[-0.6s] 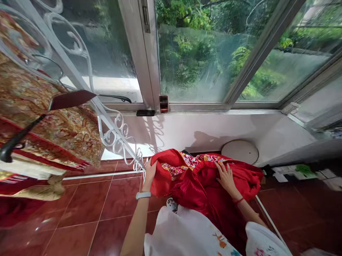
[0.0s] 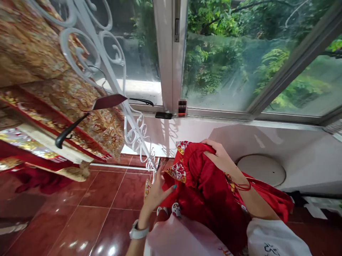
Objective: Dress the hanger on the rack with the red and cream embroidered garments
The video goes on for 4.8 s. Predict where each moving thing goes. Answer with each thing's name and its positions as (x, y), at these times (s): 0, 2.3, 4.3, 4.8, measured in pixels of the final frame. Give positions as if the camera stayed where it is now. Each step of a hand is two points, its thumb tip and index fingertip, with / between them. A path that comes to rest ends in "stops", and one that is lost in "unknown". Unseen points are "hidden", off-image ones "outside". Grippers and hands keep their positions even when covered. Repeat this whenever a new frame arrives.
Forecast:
red embroidered pleated skirt: (206, 183) (126, 155) (144, 148) (138, 148)
left hand: (173, 186)/(166, 169) (40, 160)/(53, 147) (74, 130)/(81, 120) (80, 132)/(83, 123)
right hand: (204, 154)/(198, 151) (152, 113)/(147, 106) (168, 106)/(159, 101) (151, 107)/(147, 100)

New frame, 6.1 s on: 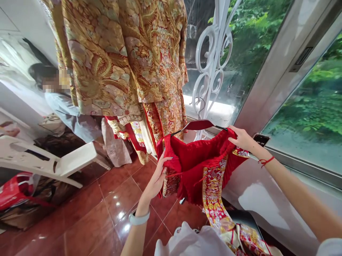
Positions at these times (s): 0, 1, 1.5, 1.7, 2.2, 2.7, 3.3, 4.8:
red embroidered pleated skirt: (197, 168) (195, 168) (192, 166) (195, 167) (194, 167) (197, 168) (199, 166) (195, 160)
left hand: (165, 174)/(172, 160) (170, 134)/(170, 138) (163, 116)/(160, 120) (173, 117)/(169, 120) (181, 141)/(174, 134) (173, 133)/(172, 137) (186, 135)/(185, 128) (170, 138)/(171, 134)

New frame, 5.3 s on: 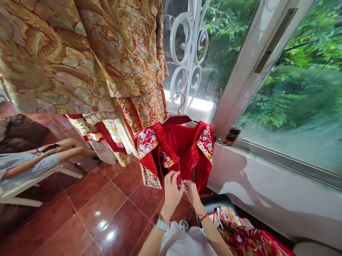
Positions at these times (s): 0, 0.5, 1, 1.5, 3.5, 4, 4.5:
red embroidered pleated skirt: (177, 155) (174, 160) (172, 159) (172, 159) (175, 159) (168, 159) (174, 154)
left hand: (176, 180)/(175, 171) (179, 194)/(180, 191) (175, 194)/(177, 195) (177, 200)/(179, 205) unknown
right hand: (182, 185)/(180, 185) (182, 190)/(179, 187) (179, 183)/(178, 183) (189, 168)/(189, 172) (195, 125)/(202, 117) (206, 118)/(198, 118) (212, 127)/(204, 122)

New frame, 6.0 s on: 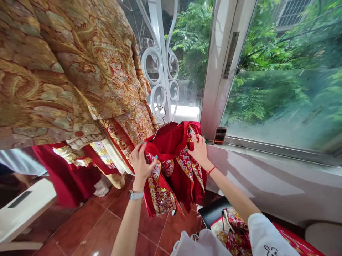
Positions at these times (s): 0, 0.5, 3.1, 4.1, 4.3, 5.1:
red embroidered pleated skirt: (172, 165) (163, 168) (161, 180) (159, 181) (161, 180) (156, 185)
left hand: (153, 155)/(147, 144) (137, 163)/(130, 156) (137, 162)/(142, 157) unknown
right hand: (189, 147)/(192, 133) (196, 150)/(197, 139) (166, 153)/(172, 159) (170, 153)/(173, 160) (170, 151)/(173, 159) (175, 151)/(179, 159)

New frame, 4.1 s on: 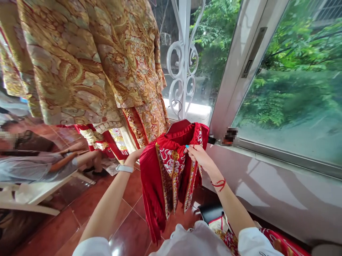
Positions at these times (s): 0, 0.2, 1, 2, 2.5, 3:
red embroidered pleated skirt: (172, 169) (172, 170) (168, 172) (179, 163) (178, 160) (177, 161)
right hand: (183, 146)/(185, 153) (184, 144)/(186, 151) (190, 144)/(192, 152) (180, 152)/(180, 158) (178, 146)/(179, 153) (179, 151)/(178, 159)

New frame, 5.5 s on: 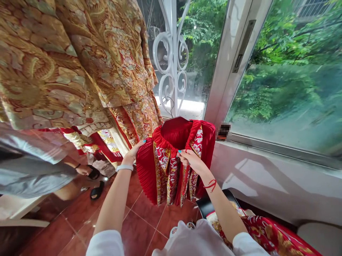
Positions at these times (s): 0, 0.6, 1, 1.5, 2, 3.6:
red embroidered pleated skirt: (174, 162) (171, 164) (169, 162) (169, 161) (178, 162) (170, 156)
left hand: (148, 141)/(149, 142) (141, 140)/(142, 136) (144, 140)/(144, 136) (143, 139)/(144, 136) (144, 138)/(145, 134) (181, 168)/(179, 164)
right hand: (177, 151)/(179, 158) (175, 154)/(176, 159) (200, 134)/(198, 133) (195, 135)/(194, 136) (205, 122)/(204, 124) (173, 158)/(173, 161)

